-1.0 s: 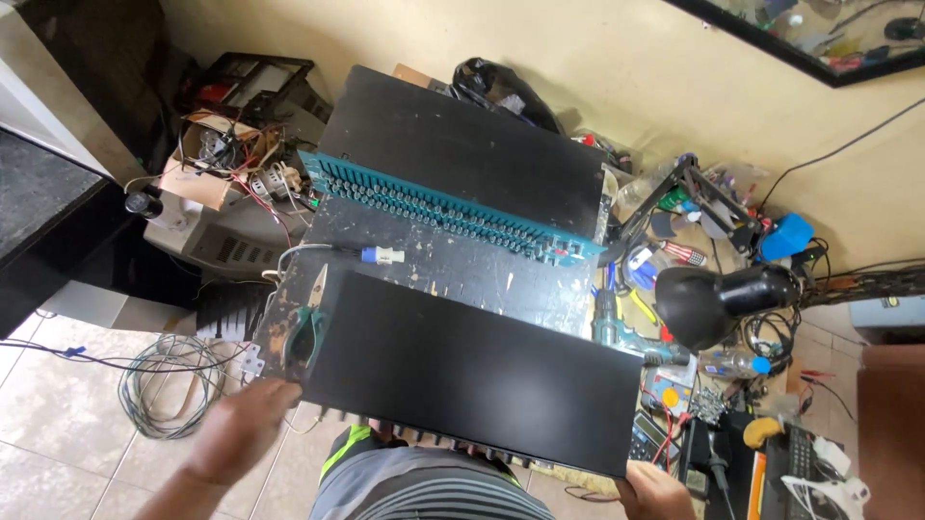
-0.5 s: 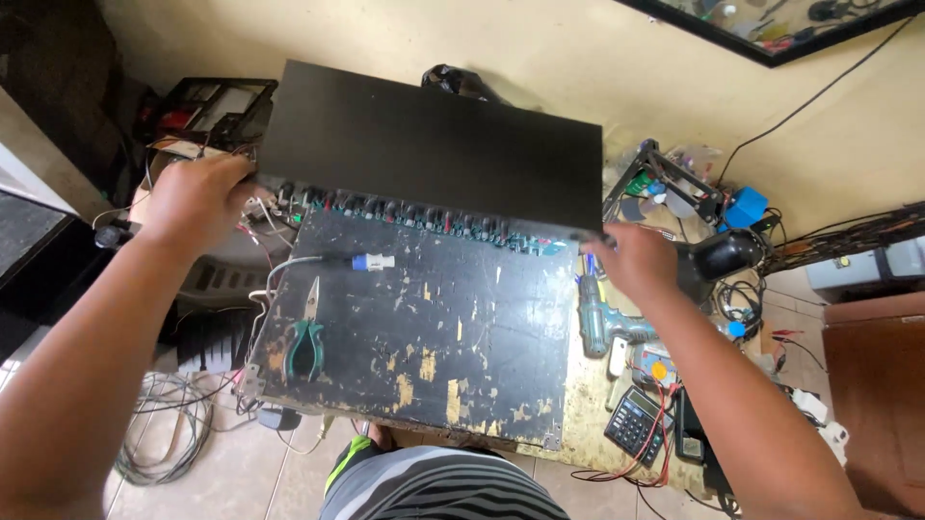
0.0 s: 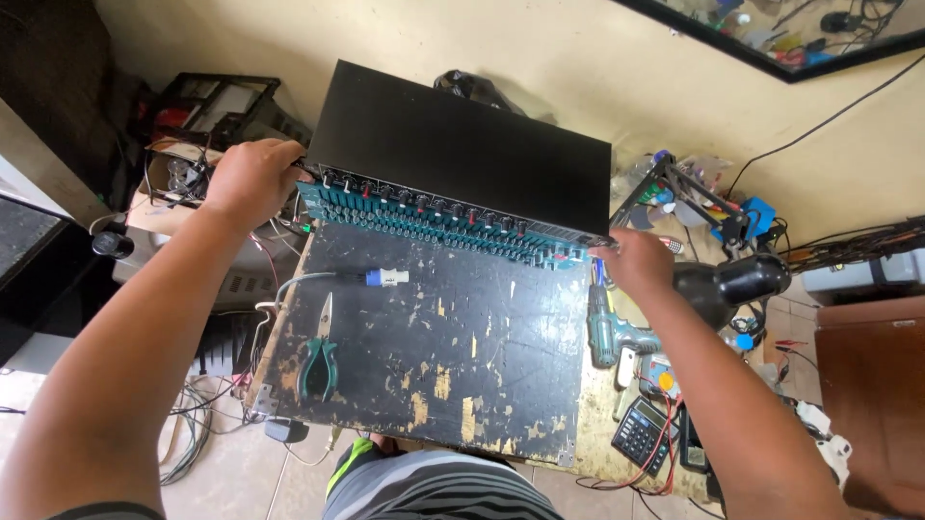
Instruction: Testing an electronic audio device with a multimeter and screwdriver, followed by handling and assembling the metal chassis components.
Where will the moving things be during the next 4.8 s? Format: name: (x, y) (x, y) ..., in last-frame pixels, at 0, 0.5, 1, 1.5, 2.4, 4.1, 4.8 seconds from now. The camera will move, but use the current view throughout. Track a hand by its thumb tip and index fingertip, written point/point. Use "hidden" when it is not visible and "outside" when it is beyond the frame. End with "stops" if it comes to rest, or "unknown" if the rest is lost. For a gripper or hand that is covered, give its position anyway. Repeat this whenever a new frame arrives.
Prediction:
black rack audio unit with knobs: (462, 156) (461, 163) (448, 177) stops
green-handled long-nose pliers: (319, 351) (319, 351) (319, 351) (327, 346) (622, 338) hidden hidden
left hand: (299, 170)/(301, 157) (293, 193)/(300, 167) (311, 257)/(299, 243) (335, 374)/(315, 356) (442, 382)/(440, 371) (424, 388)/(426, 376) (297, 307)/(300, 294)
right hand: (592, 255)/(604, 242) (593, 248)/(620, 234) (629, 237)/(632, 223) (346, 350)/(359, 337) (619, 346)/(619, 345) outside/(859, 415) (443, 345)/(442, 332)

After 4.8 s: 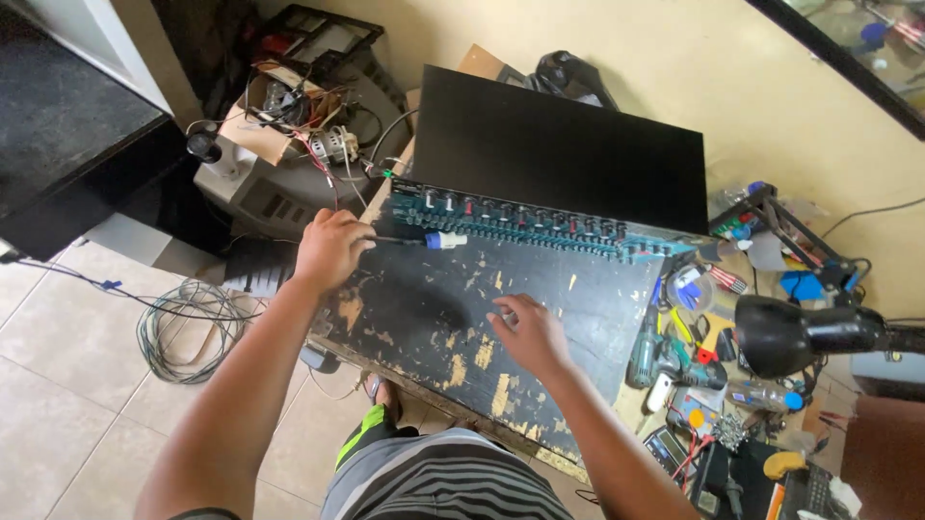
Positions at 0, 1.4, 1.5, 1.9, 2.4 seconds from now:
grey cable with blue and white connector: (441, 240) (369, 373) (353, 365) hidden hidden
left hand: (362, 247)/(367, 236) (357, 381)/(365, 362) (364, 379)/(371, 367) (304, 312)/(303, 300) (393, 206)/(383, 194)
right hand: (494, 318)/(495, 305) (374, 427)/(367, 401) (381, 424)/(374, 399) (569, 314)/(578, 309) (688, 252)/(682, 243)

